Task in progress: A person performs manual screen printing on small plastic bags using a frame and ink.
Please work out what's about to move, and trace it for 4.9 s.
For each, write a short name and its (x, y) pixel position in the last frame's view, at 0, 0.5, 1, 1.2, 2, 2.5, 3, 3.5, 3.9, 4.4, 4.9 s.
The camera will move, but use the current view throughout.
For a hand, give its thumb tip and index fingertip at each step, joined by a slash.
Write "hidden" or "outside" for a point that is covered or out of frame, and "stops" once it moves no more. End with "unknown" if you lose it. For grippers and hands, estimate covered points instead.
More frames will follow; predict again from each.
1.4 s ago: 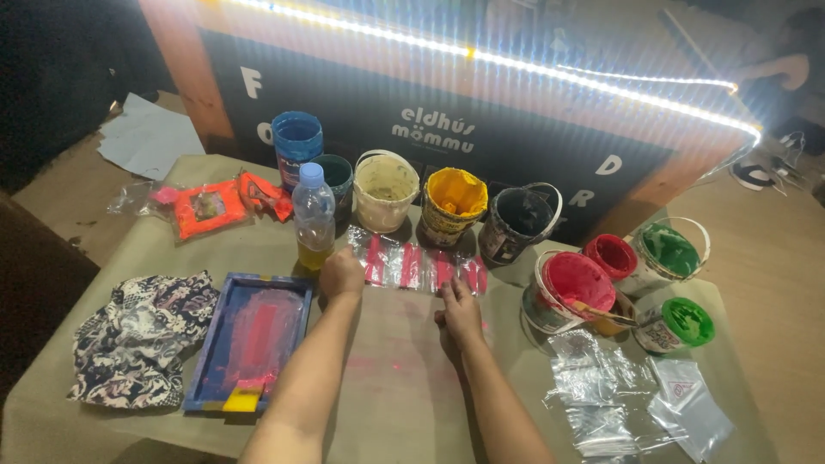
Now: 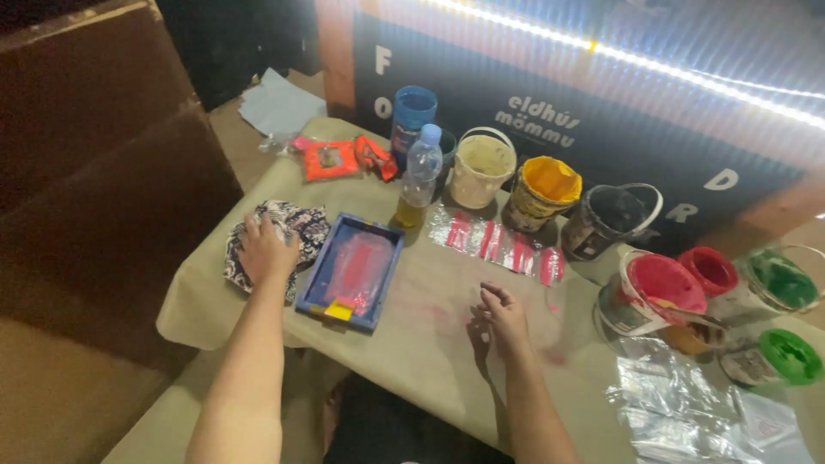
black and white patterned cloth: (275, 245) (309, 253) (472, 323) (454, 327) (536, 374) (537, 347) (543, 342) (542, 357) (466, 319) (454, 313) (515, 334)
left hand: (295, 235)/(265, 216) (277, 238)/(269, 235) (491, 353)/(473, 307) (477, 364)/(466, 319) (536, 410)/(543, 371) (532, 358)/(526, 322) (534, 345)/(530, 312) (534, 363)/(528, 325) (457, 338)/(440, 292) (448, 335)/(439, 287) (512, 354)/(507, 309)
right hand: (480, 292)/(480, 286) (491, 298)/(489, 294) (542, 321)/(551, 306) (474, 306)/(483, 284) (544, 355)/(553, 347) (562, 314)/(560, 303) (534, 316)/(549, 301) (532, 326)/(566, 310) (445, 286)/(470, 263) (430, 283)/(447, 259) (503, 298)/(519, 280)

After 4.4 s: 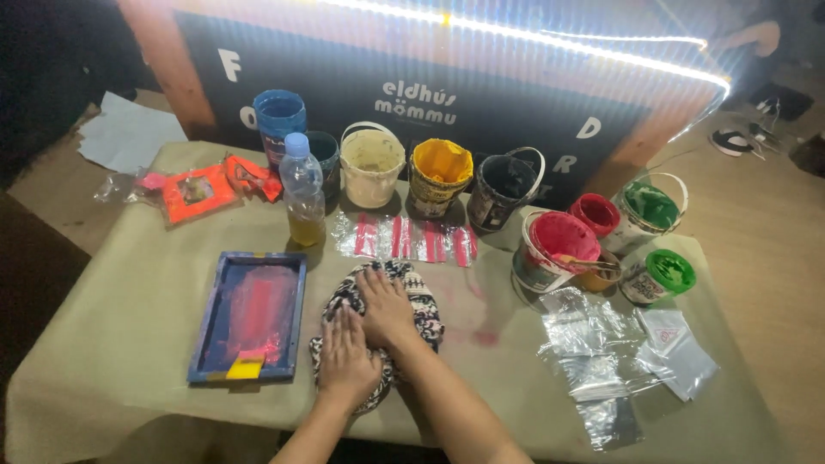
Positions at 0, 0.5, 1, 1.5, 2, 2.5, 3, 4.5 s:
black and white patterned cloth: (379, 327) (446, 327) (481, 348) (422, 360) (418, 326) (412, 326) (410, 321) (119, 332)
left hand: (378, 352)/(353, 309) (447, 350)/(432, 305) (470, 376)/(471, 325) (418, 389)/(394, 335) (423, 302)/(394, 277) (398, 293)/(393, 304) (398, 289)/(387, 275) (143, 316)/(73, 348)
right hand: (343, 307)/(357, 273) (424, 297)/(436, 272) (467, 323)/(486, 298) (412, 340)/(432, 310) (421, 295)/(431, 281) (430, 299)/(433, 277) (435, 294)/(435, 269) (431, 305)/(431, 298)

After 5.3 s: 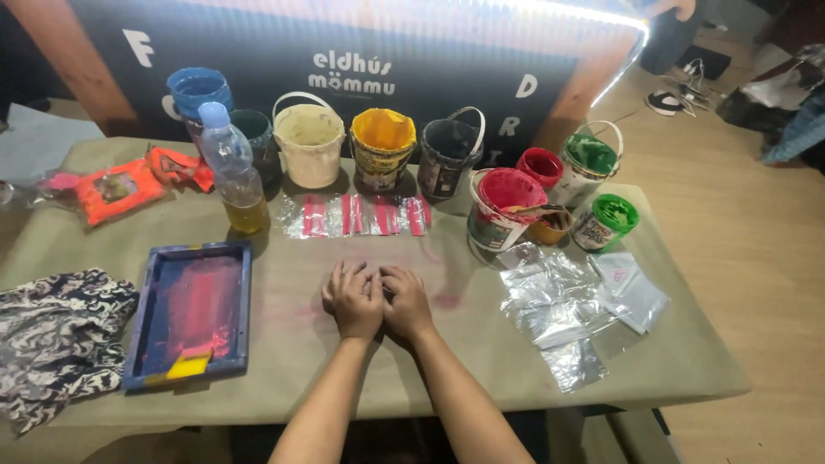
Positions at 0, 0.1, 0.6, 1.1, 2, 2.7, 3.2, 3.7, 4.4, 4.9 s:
strip of clear plastic bags: (544, 294) (544, 294) (544, 294) (544, 294) (544, 294) (544, 294) (544, 294) (541, 288) (385, 289) (377, 299)
left hand: (379, 277)/(373, 282) (379, 279)/(374, 283) (376, 280)/(372, 283) (387, 279)/(380, 281) (386, 279)/(379, 280) (383, 278)/(378, 276) (387, 277)/(364, 250) (381, 275)/(365, 253) (373, 280)/(367, 255) (367, 296)/(356, 276)
right hand: (374, 292)/(375, 285) (375, 293)/(376, 288) (372, 299)/(372, 286) (383, 302)/(374, 290) (379, 300)/(373, 291) (377, 299)/(372, 284) (403, 309)/(405, 282) (537, 288)/(552, 273) (395, 278)/(391, 264) (399, 301)/(405, 272)

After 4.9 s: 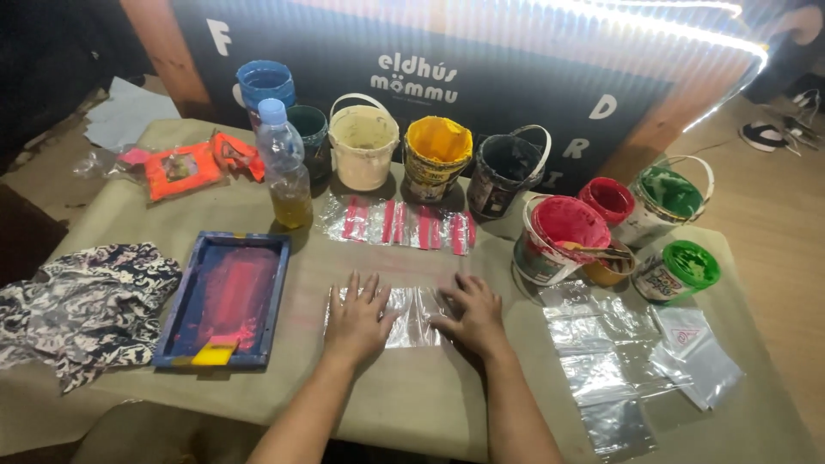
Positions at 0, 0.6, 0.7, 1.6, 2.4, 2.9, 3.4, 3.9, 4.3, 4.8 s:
blue screen printing frame: (226, 300) (226, 300) (226, 300) (226, 300) (226, 300) (226, 300) (226, 300) (226, 300) (226, 300) (270, 298)
strip of clear plastic bags: (407, 317) (411, 312) (402, 300) (403, 295) (395, 292) (394, 291) (394, 293) (392, 295) (385, 298) (381, 290)
left hand: (397, 314)/(389, 290) (384, 326)/(374, 306) (384, 324)/(370, 293) (338, 298)/(342, 278) (343, 297)/(343, 277) (338, 296)/(334, 273) (349, 297)/(338, 276) (355, 302)/(344, 278) (238, 274)/(216, 255) (222, 310)/(212, 308)
right hand: (430, 323)/(441, 292) (470, 285)/(487, 257) (436, 312)/(449, 278) (480, 295)/(476, 285) (474, 294)/(476, 281) (474, 294)/(475, 290) (476, 289)/(498, 258) (467, 290)/(495, 256) (466, 284)/(489, 264) (467, 284)/(474, 275)

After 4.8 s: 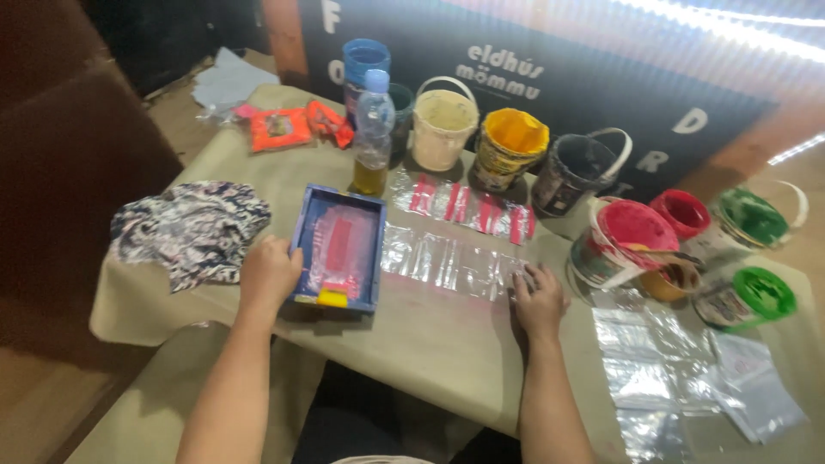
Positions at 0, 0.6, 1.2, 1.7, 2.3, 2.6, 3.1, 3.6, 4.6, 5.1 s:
blue screen printing frame: (338, 250) (508, 273) (510, 286) (508, 290) stops
strip of clear plastic bags: (451, 264) (451, 264) (451, 264) (451, 264) (438, 255) (433, 259) stops
left hand: (298, 252)/(289, 249) (470, 275)/(464, 268) (477, 290)/(467, 278) (478, 289)/(469, 282) (463, 280)/(451, 248) (463, 272)/(446, 245) (472, 286)/(464, 274) stops
right hand: (518, 273)/(527, 266) (548, 275)/(549, 269) (540, 286)/(547, 280) (539, 287)/(545, 284) (549, 285)/(550, 282) (546, 286)/(549, 283) (540, 289)/(542, 288) (539, 290)/(540, 287) (541, 293)/(546, 281) (543, 296)/(547, 283)

